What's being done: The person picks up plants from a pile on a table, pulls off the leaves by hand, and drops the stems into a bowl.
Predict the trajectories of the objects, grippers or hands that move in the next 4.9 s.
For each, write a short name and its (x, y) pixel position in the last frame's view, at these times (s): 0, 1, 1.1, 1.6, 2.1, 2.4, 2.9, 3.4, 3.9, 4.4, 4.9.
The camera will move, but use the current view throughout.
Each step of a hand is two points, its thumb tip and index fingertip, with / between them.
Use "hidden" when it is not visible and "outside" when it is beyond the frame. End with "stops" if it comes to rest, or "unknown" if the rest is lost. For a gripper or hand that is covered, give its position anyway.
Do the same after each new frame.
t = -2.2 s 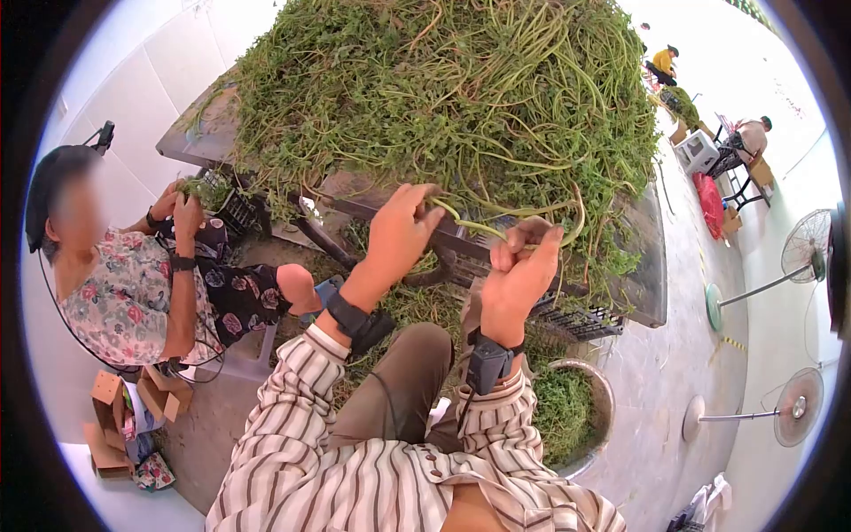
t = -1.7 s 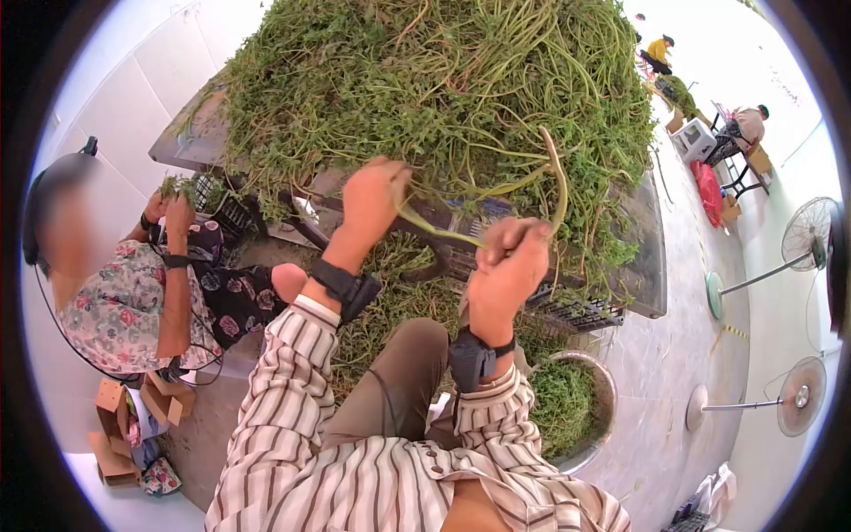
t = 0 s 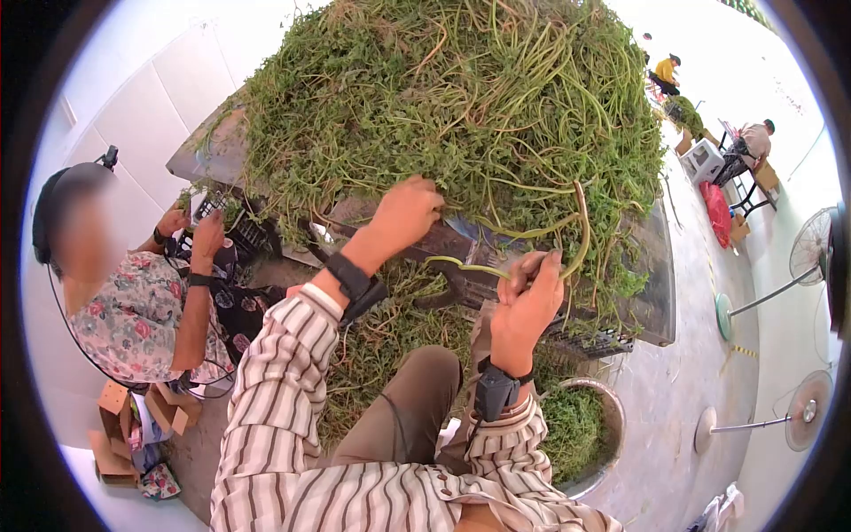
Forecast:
branched green plant stalk: (539, 275) (538, 275) (538, 276) (545, 270) (562, 271) (581, 265) (559, 261) (484, 272) (458, 269) (454, 272) (474, 261)
left hand: (436, 217)/(439, 206) (489, 220)/(494, 204) (510, 235)/(516, 218) (535, 236)/(549, 223) (494, 206)/(516, 189) (453, 198)/(463, 185) (378, 203)/(391, 188) (423, 289)/(432, 257) (413, 267)/(423, 263) (402, 277)/(408, 273) (406, 286)/(413, 267)

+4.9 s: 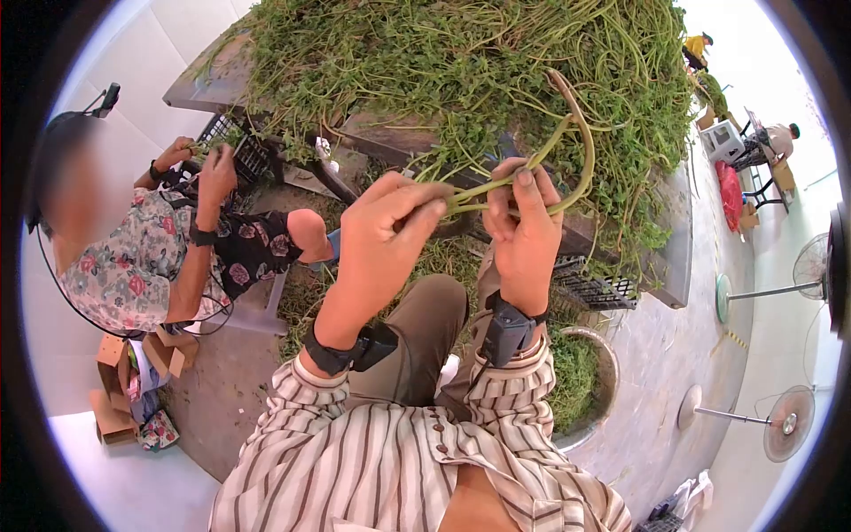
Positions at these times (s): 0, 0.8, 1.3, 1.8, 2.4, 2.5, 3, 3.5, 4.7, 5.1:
branched green plant stalk: (512, 186) (514, 189) (554, 177) (546, 182) (528, 195) (524, 197) (514, 200) (508, 199) (517, 204) (540, 205)
left hand: (432, 207)/(442, 186) (446, 180)/(453, 170) (408, 180)/(422, 173) (433, 159)/(433, 141) (364, 176)/(374, 160) (391, 183)/(398, 164) (442, 204)/(446, 181) (370, 211)/(374, 205) (427, 217)/(424, 218) (372, 223)/(373, 217)
right hand: (530, 169)/(504, 173) (492, 177)/(479, 177) (615, 198)/(598, 184) (616, 202)/(602, 193) (597, 190)/(573, 186) (591, 188)/(566, 187) (538, 184)/(518, 182) (526, 184)/(521, 171) (531, 185)/(525, 176) (577, 183)/(569, 171)

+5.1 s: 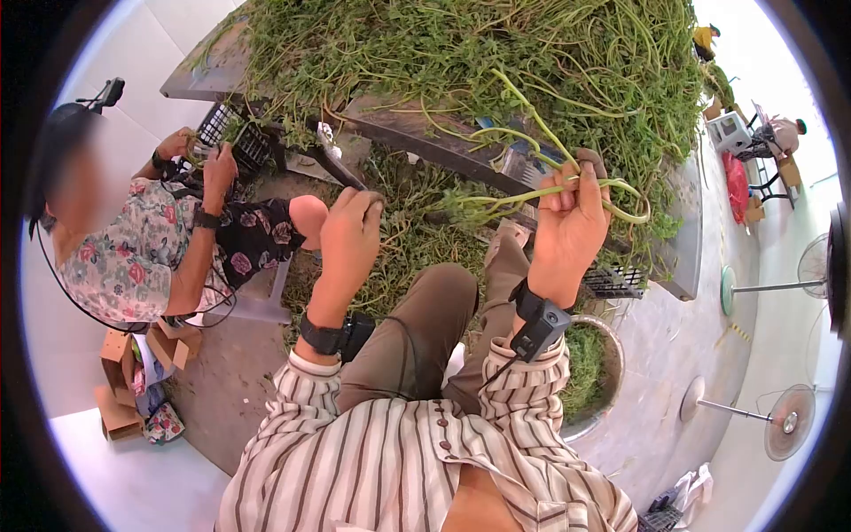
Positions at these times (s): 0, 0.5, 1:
branched green plant stalk: (552, 186) (543, 190) (578, 192)
short thin green sprig: hidden (442, 218) (330, 205)
left hand: (377, 205)/(378, 199) (452, 225)/(458, 201) (329, 216)/(337, 222)
right hand: (590, 165)/(581, 152) (583, 165)/(575, 153) (627, 182)/(623, 169)

